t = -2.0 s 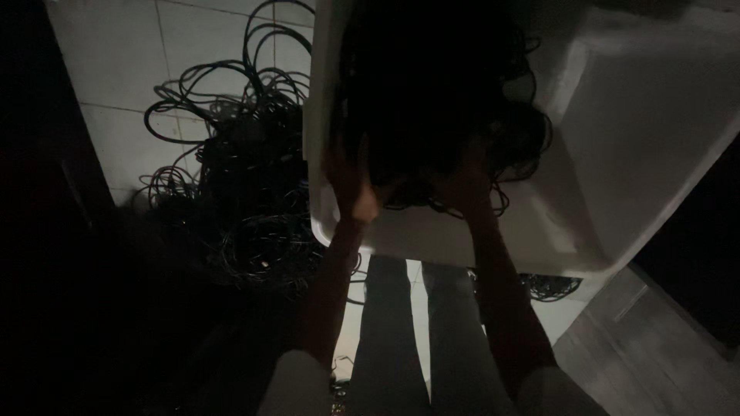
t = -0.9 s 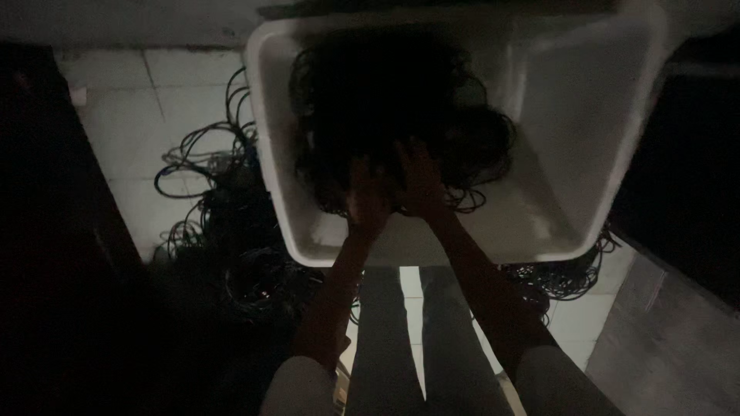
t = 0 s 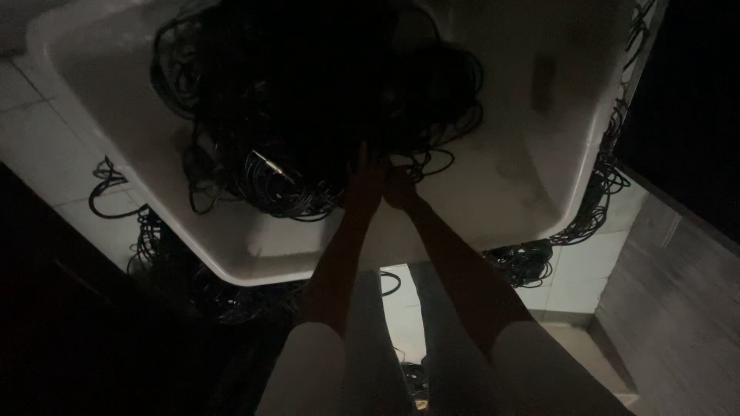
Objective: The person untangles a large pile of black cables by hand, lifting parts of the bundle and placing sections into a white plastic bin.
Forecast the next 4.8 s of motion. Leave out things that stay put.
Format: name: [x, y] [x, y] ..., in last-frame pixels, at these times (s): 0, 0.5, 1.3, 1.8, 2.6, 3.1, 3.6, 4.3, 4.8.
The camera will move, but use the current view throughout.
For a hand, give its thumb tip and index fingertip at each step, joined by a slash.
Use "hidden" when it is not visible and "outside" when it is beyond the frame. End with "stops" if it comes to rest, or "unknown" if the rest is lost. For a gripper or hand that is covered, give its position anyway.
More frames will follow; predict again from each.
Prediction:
coiled black cable bundle: hidden hidden hidden hidden [465, 278] [465, 278] [468, 280] [463, 289] [498, 349]
tangled black cable bundle: [295, 116] [260, 213] stops
left hand: [377, 183]/[382, 151] [377, 192]/[370, 170] [619, 379]/[640, 352] outside outside [508, 330]/[521, 315] [463, 297]/[477, 284] [479, 301]/[465, 292] [538, 403]/[524, 393]
right hand: [365, 186]/[376, 162] [361, 200]/[370, 174] [606, 351]/[671, 323] outside outside [523, 342]/[531, 337] [486, 310]/[493, 306] [482, 326]/[487, 319] [520, 404]/[516, 398]

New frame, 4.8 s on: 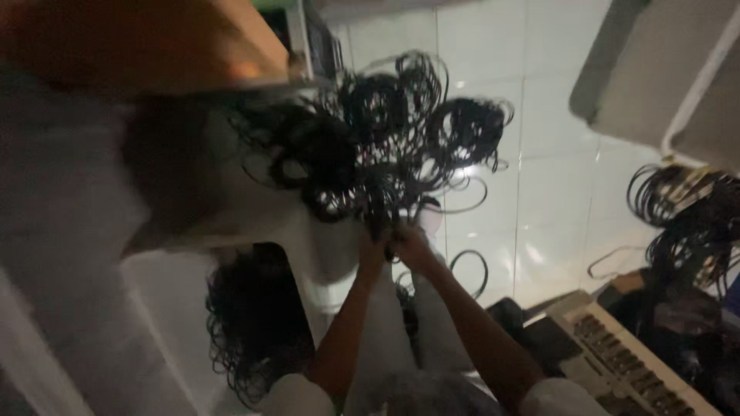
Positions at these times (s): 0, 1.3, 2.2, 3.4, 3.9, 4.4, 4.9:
coiled black cable bundle: [387, 217] [390, 231] [363, 247] [370, 239] [371, 250] [377, 234] [372, 221]
left hand: [388, 230]/[390, 232] [366, 298]/[351, 251] [352, 311]/[346, 275] [309, 257]/[326, 250] [302, 276]/[319, 281] [314, 244]/[328, 229] [329, 297]/[339, 273]
right hand: [391, 243]/[387, 243] [398, 315]/[395, 289] [350, 328]/[351, 300] [354, 300]/[362, 285] [372, 283]/[373, 268] [369, 285]/[374, 280] [369, 285]/[377, 288]

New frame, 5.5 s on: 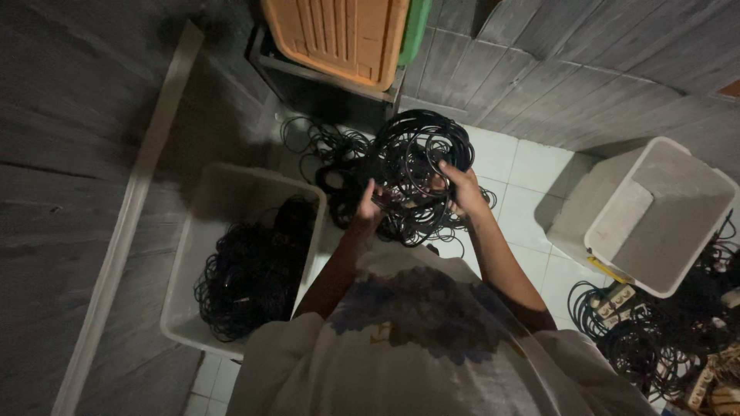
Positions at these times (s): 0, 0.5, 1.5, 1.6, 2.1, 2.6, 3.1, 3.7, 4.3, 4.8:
coiled black cable bundle: [421, 164] [399, 175] [410, 168] [403, 169] [365, 189] [292, 239] [186, 294] [170, 285] [210, 260] [217, 255]
left hand: [371, 178]/[382, 186] [347, 178]/[378, 165] [378, 185]/[380, 188] [372, 193]/[378, 191] [348, 215]/[343, 206] [270, 266]/[276, 269] [186, 320]/[189, 322] [172, 305]/[167, 306] [224, 280]/[226, 278] [242, 270]/[231, 282]
right hand: [443, 163]/[441, 179] [419, 185]/[426, 190] [427, 178]/[431, 186] [421, 187]/[424, 187] [389, 202]/[393, 199] [308, 227]/[308, 218] [193, 273]/[188, 258] [165, 258]/[172, 238] [211, 253]/[217, 235] [219, 264]/[215, 245]

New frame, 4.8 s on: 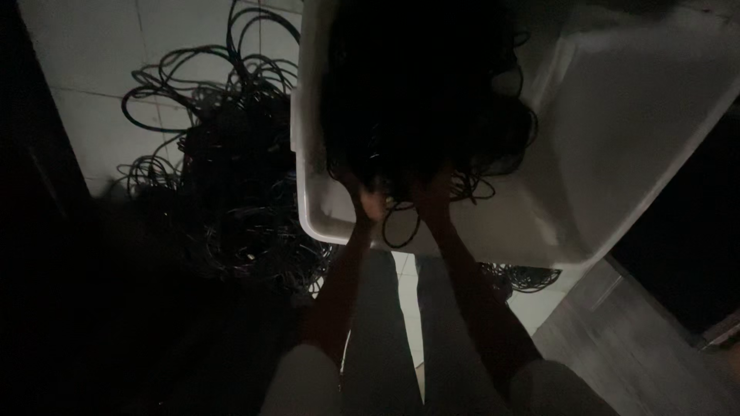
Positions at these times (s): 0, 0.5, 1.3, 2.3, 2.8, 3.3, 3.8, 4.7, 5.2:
coiled black cable bundle: [402, 133] [404, 130] [403, 129] [402, 146] [397, 143] [390, 134] [380, 122] [343, 123] [343, 123]
left hand: [379, 172]/[349, 158] [404, 194]/[387, 145] [381, 164]/[363, 141] [353, 124]/[331, 98] [353, 112]/[328, 86] [362, 137]/[337, 106] [392, 174]/[389, 152] [422, 231]/[398, 187] outside
right hand: [407, 169]/[435, 141] [390, 170]/[419, 136] [406, 156]/[427, 121] [362, 144]/[360, 114] [356, 137]/[358, 114] [364, 146]/[358, 112] [387, 184]/[406, 155] [437, 229]/[476, 195] [613, 381]/[677, 365]

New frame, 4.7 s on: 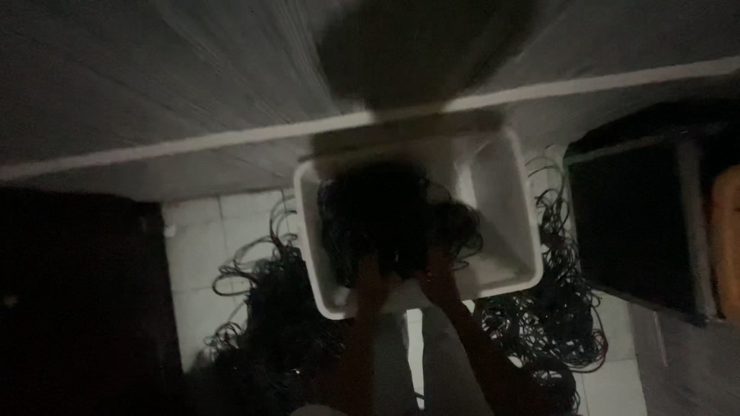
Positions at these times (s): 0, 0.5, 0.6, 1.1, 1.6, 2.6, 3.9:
left hand: [400, 270]/[379, 245] [458, 346]/[452, 313] [497, 382]/[497, 350] outside outside outside outside
right hand: [411, 269]/[426, 241] [507, 319]/[525, 291] [539, 356]/[564, 326] outside outside outside outside

